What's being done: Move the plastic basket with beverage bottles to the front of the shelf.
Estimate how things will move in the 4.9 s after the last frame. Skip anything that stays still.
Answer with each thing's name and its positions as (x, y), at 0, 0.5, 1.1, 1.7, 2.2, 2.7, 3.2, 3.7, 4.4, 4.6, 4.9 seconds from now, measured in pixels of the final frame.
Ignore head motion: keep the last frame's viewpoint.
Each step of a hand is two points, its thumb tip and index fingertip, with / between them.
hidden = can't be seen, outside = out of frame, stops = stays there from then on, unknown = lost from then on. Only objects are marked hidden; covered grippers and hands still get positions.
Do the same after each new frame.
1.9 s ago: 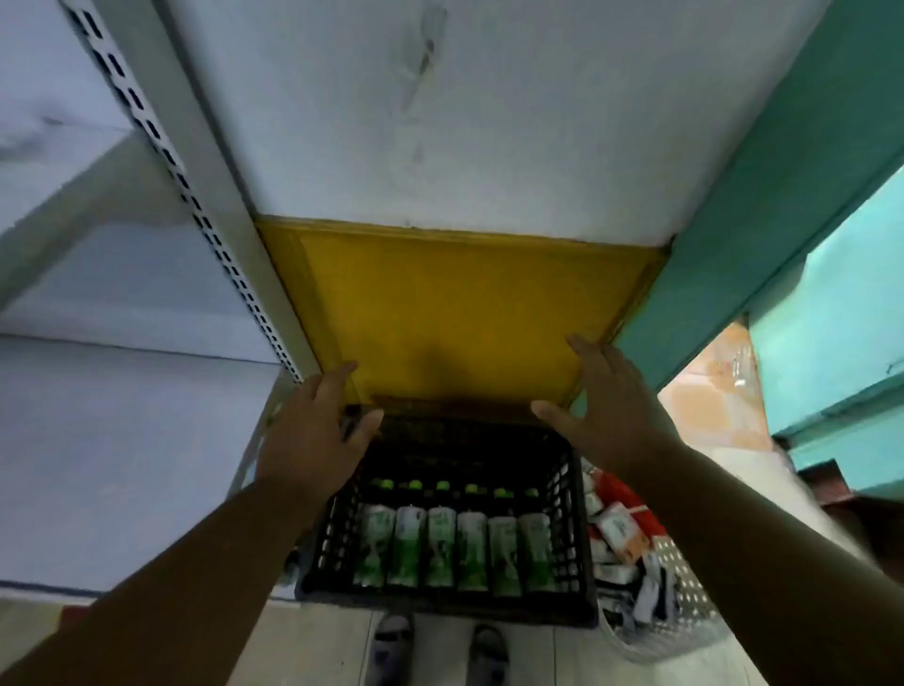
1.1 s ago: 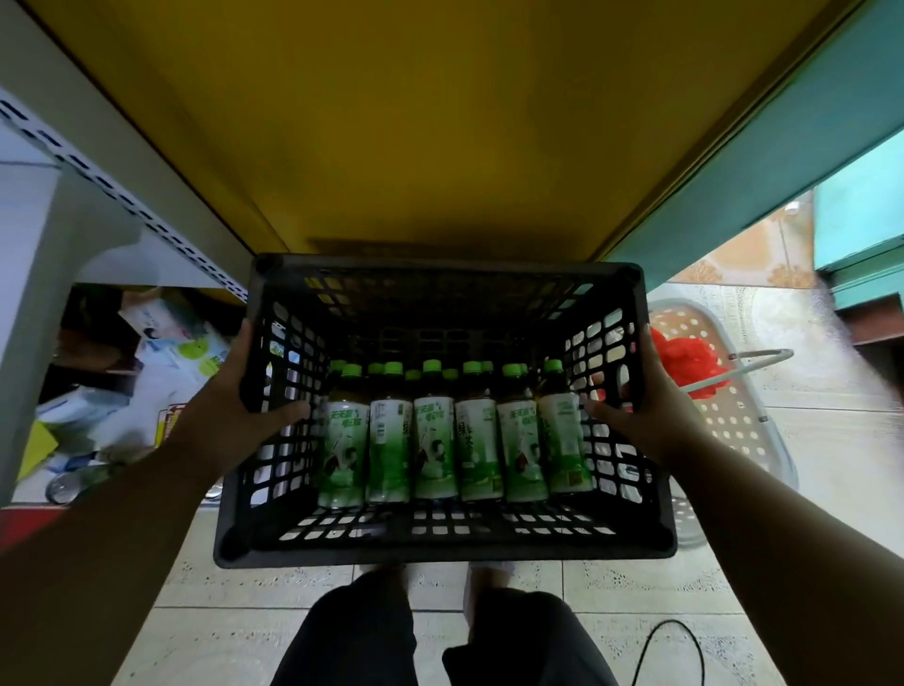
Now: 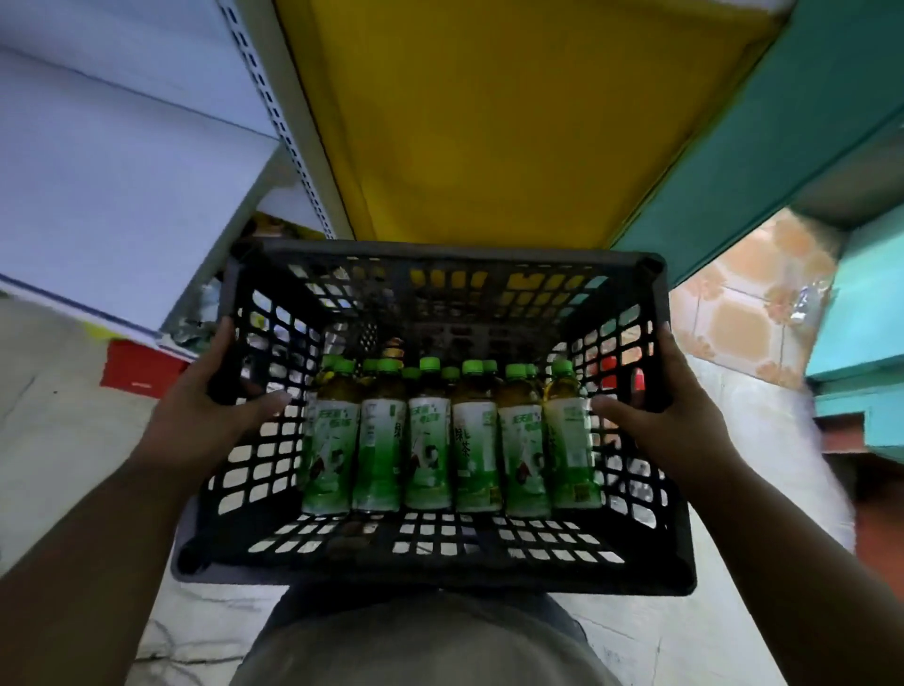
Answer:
black plastic basket: (442, 417) (182, 678) outside outside outside hidden hidden hidden hidden hidden hidden
green tea bottle: (428, 438) outside outside outside outside outside hidden hidden hidden hidden hidden
green tea bottle: (380, 440) outside outside outside outside outside hidden hidden hidden hidden hidden
green tea bottle: (332, 441) outside outside outside outside hidden hidden hidden hidden hidden hidden
green tea bottle: (476, 440) (248, 657) outside outside outside outside hidden hidden hidden hidden hidden
green tea bottle: (524, 444) (272, 675) outside outside outside hidden hidden hidden hidden hidden hidden
left hand: (289, 395)/(229, 312) outside outside unknown
right hand: (587, 404)/(659, 313) (334, 502)/(381, 293) outside outside outside unknown

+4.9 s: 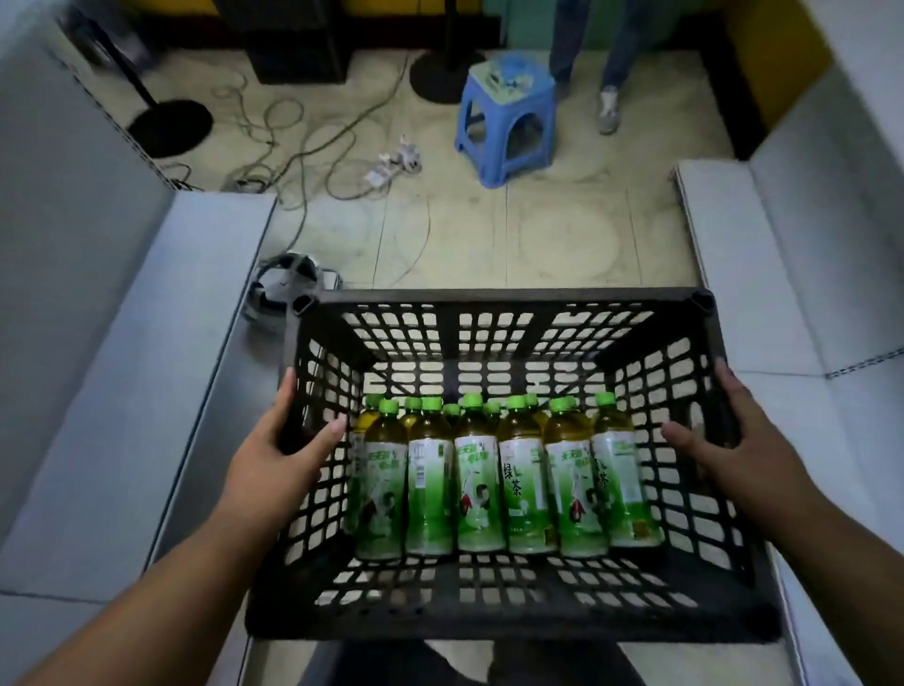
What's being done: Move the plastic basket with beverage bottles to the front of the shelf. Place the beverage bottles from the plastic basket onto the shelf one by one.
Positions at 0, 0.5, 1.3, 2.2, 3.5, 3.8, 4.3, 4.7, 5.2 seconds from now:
black plastic basket: (506, 464) (447, 448) stops
green tea bottle: (477, 478) (431, 451) (422, 470) (423, 470) (35, 592) (5, 575) (7, 551) outside outside
green tea bottle: (429, 480) (408, 458) (404, 471) stops
green tea bottle: (381, 484) (380, 460) (381, 473) stops
green tea bottle: (525, 478) (459, 457) (448, 471) stops
green tea bottle: (575, 482) (484, 459) (472, 465) stops
left hand: (347, 423)/(291, 362) (362, 425)/(340, 389) (375, 452)/(345, 418) (381, 467)/(347, 427) (118, 582)/(50, 560) (101, 564)/(14, 579) (102, 564)/(21, 576) (101, 569)/(18, 579) (104, 560)/(34, 567)
right hand: (658, 425)/(716, 348) (513, 423)/(544, 391) (457, 461)/(485, 429) (409, 451)/(432, 425) outside outside (11, 569)/(12, 530) outside (96, 563)/(43, 505)

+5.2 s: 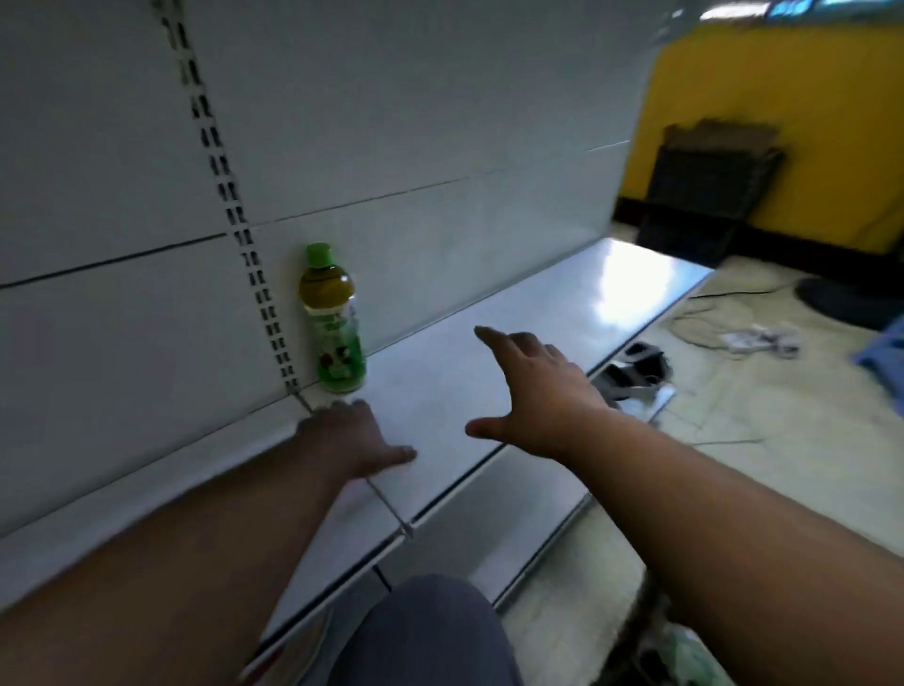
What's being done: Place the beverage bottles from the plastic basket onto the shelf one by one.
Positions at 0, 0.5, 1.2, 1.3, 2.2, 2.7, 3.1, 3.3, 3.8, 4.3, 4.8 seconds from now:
green tea bottle: outside outside outside outside (841, 602) (570, 510) (430, 410) (426, 361) (417, 341) (377, 301) (376, 306)
left hand: (426, 446)/(359, 402) outside/(806, 560) (767, 663)/(727, 550) (766, 661)/(727, 546) (780, 652)/(722, 534) (557, 577)/(480, 445) (453, 491)/(385, 412) (448, 454)/(369, 395) (439, 431)/(367, 393) (439, 435)/(367, 393) (435, 435)/(378, 387)
right hand: (464, 426)/(482, 320) outside (759, 653)/(799, 658) (747, 647)/(784, 664) (784, 571)/(812, 551) (511, 454)/(542, 372) (389, 387)/(419, 323) (388, 350)/(415, 308) (406, 387)/(431, 352) (377, 337)/(394, 314) (422, 363)/(438, 313)

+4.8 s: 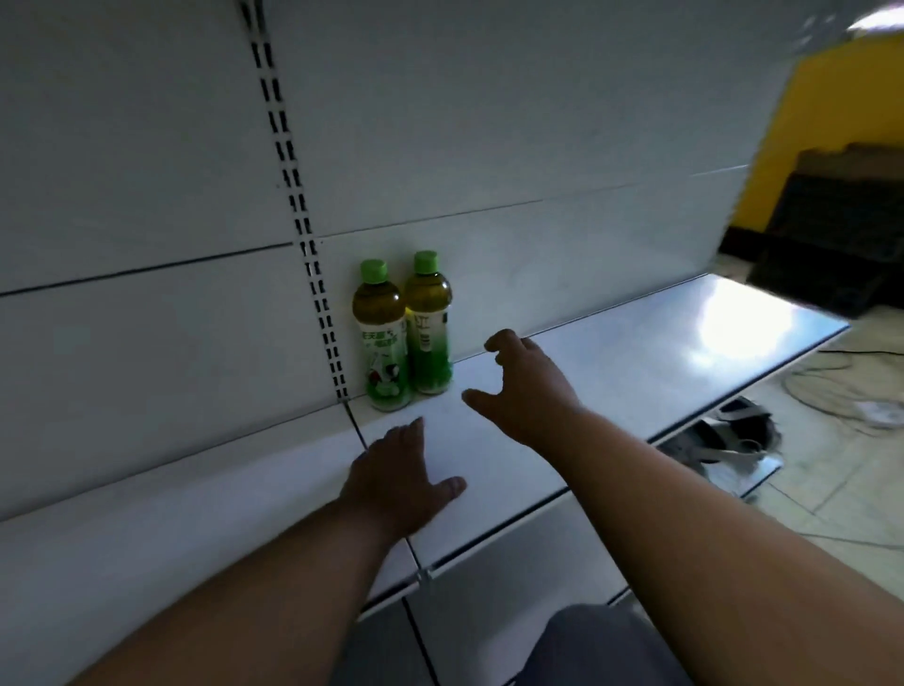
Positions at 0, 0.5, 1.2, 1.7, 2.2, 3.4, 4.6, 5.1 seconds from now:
green tea bottle: outside outside outside outside outside (525, 378) (472, 308) (465, 317)
left hand: (469, 475)/(419, 411) outside/(725, 555) outside outside/(811, 680) outside/(819, 671) (519, 481)/(455, 408) (505, 446)/(452, 396) (661, 528)/(612, 433)
right hand: (464, 394)/(490, 342) (813, 642)/(891, 535) outside outside outside (498, 364)/(529, 318) (468, 344)/(489, 318) (674, 526)/(685, 415)

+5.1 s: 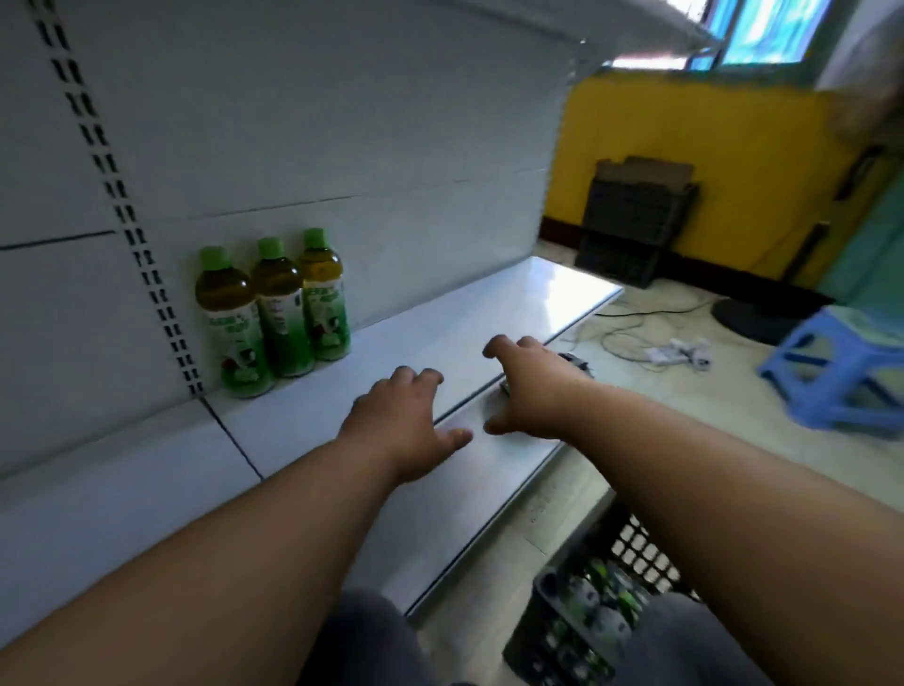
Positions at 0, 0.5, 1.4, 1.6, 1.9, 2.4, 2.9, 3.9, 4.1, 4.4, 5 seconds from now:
green tea bottle: outside outside outside (722, 664) (719, 508) (485, 349) (410, 308) (357, 278) stops
left hand: (473, 429)/(440, 372) (689, 617)/(647, 546) (713, 658)/(664, 572) (708, 660)/(658, 576) (697, 565)/(655, 507) (495, 421)/(444, 357) (413, 385)/(356, 356) (408, 390)/(356, 357) (409, 391)/(356, 361) (432, 407)/(400, 373) (782, 642)/(722, 535)
right hand: (482, 427)/(486, 349) (699, 578)/(720, 528) (682, 672)/(727, 663) (689, 631)/(721, 612) (666, 474)/(697, 444) (449, 321)/(487, 276) (380, 301)/(404, 275) (355, 311)/(371, 300) (369, 325)/(391, 289) (450, 372)/(468, 321) (788, 584)/(813, 524)

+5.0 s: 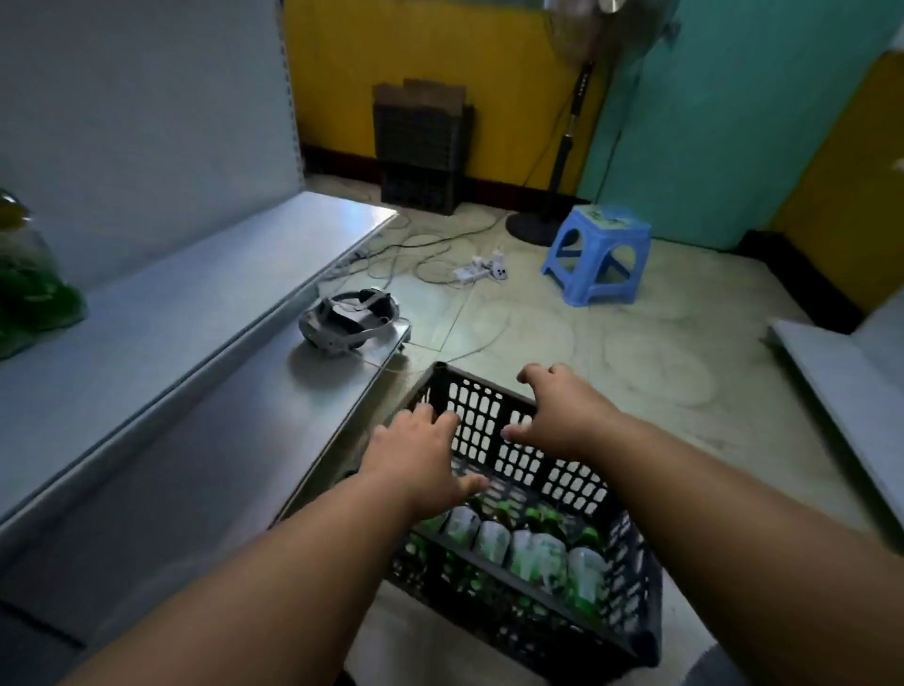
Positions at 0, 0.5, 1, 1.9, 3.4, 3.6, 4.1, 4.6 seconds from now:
green tea bottle: (547, 560) (547, 560) (547, 558) (273, 324) (93, 233) (77, 223) (66, 226) (66, 226)
left hand: (493, 478)/(456, 411) (553, 536)/(513, 491) (553, 536)/(512, 487) (346, 434)/(289, 346) (156, 335)/(87, 317) (159, 336)/(86, 316) (169, 338)/(107, 315) (427, 413)/(386, 343)
right hand: (496, 431)/(517, 378) (545, 517)/(568, 503) (526, 535)/(561, 525) (269, 309)/(316, 236) (98, 277)/(131, 255) (82, 262)/(109, 238) (141, 287)/(145, 239) (443, 373)/(461, 309)

